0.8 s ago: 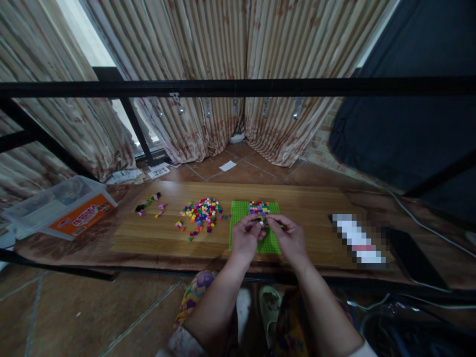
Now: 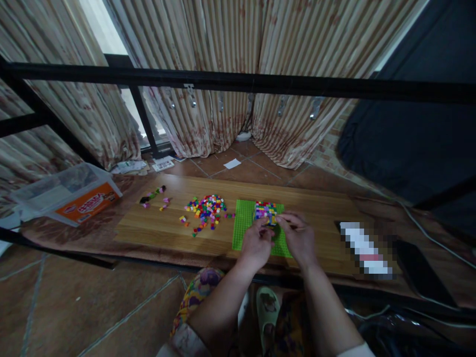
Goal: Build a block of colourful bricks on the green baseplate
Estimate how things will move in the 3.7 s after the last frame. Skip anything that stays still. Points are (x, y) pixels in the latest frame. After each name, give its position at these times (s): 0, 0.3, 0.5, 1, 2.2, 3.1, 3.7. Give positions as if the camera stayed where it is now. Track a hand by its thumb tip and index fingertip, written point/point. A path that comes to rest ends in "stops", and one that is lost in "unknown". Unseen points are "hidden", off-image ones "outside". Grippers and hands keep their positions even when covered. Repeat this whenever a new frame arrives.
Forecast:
small yellow brick: hidden hidden hidden hidden hidden (246, 226) (267, 227)
small light pink brick: (184, 219) (184, 219) (184, 219) (184, 219) hidden (243, 225) (267, 226)
left hand: (270, 231)/(270, 219) (273, 236)/(275, 220) (274, 238)/(277, 221) (272, 244)/(275, 223) (179, 229)/(176, 220) (247, 224)/(249, 224) (269, 222)/(265, 229)
right hand: (279, 218)/(277, 218) (275, 218)/(274, 218) (276, 217)/(275, 218) (273, 217)/(276, 215) (282, 217)/(283, 218) (261, 234)/(258, 222) (267, 233)/(263, 227)

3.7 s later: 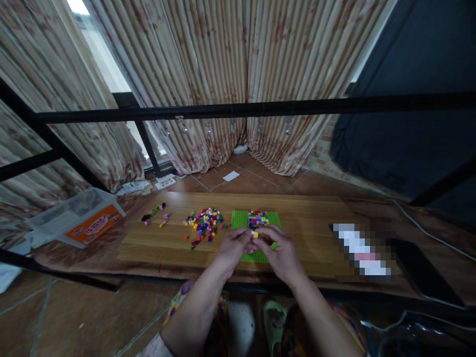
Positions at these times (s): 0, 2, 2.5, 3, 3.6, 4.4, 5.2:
small yellow brick: (256, 235) (280, 223) (264, 225) (263, 227) (261, 228) hidden hidden
right hand: (256, 240)/(253, 235) (279, 226)/(278, 221) (267, 227)/(264, 223) (264, 226)/(264, 223) (263, 225)/(268, 221) (255, 240)/(249, 235) (252, 240)/(249, 236)

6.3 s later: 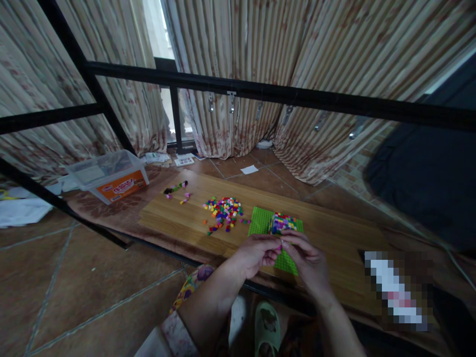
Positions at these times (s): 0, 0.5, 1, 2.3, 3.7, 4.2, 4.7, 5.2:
small light pink brick: (281, 241) (296, 232) (287, 230) hidden hidden hidden hidden hidden
small yellow brick: hidden hidden hidden (278, 237) (288, 234) (285, 232) (288, 231) hidden
left hand: (286, 243)/(282, 247) (282, 238)/(281, 242) (281, 238)/(280, 242) (280, 238)/(277, 236) (280, 234)/(278, 238) (278, 235)/(278, 238) (277, 238)/(278, 238) (272, 234)/(271, 235)
right hand: (284, 245)/(281, 241) (300, 233)/(300, 231) (289, 230)/(289, 229) (281, 244)/(278, 238) (291, 240)/(288, 237) (288, 233)/(288, 232) (288, 232)/(292, 230) (307, 231)/(306, 232)

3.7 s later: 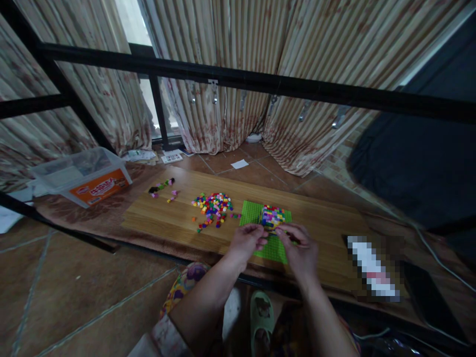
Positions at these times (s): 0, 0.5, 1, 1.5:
right hand: (279, 231)/(277, 229) (276, 225)/(277, 223) (276, 224)/(280, 222) (294, 222)/(293, 222)

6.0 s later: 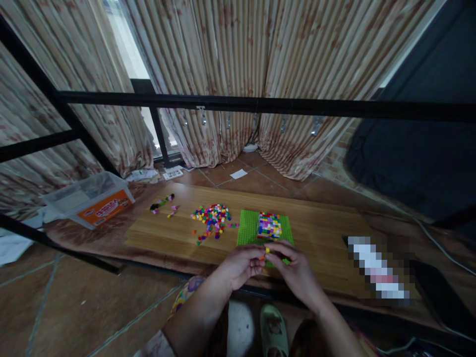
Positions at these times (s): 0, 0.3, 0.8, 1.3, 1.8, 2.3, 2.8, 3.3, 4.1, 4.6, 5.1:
small yellow brick: (267, 250) (266, 246) (274, 229) (270, 231) hidden hidden hidden hidden hidden hidden hidden
small orange brick: hidden (261, 258) hidden hidden hidden hidden hidden (255, 246) (258, 244) (262, 242) (267, 230)
right hand: (268, 255)/(262, 248) (268, 251)/(263, 243) (276, 234)/(273, 229) (272, 232)/(271, 227) (272, 233)/(269, 231) (271, 234)/(266, 231) (276, 234)/(274, 227) (278, 238)/(275, 232) (261, 249)/(258, 243) (264, 245)/(263, 241) (269, 231)/(267, 227)

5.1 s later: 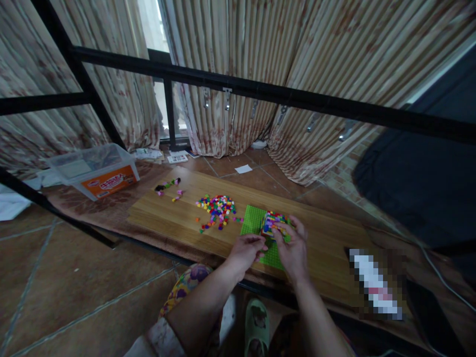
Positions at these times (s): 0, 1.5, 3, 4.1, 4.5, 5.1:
left hand: (268, 240)/(267, 242) (268, 245)/(268, 244) (272, 252)/(273, 226) (272, 253)/(273, 229) (273, 255)/(274, 230) (205, 214)/(211, 210)
right hand: (275, 230)/(274, 226) (276, 227)/(274, 226) (276, 227)/(286, 219) (276, 225)/(280, 218) (275, 225)/(279, 219) (286, 225)/(289, 223)

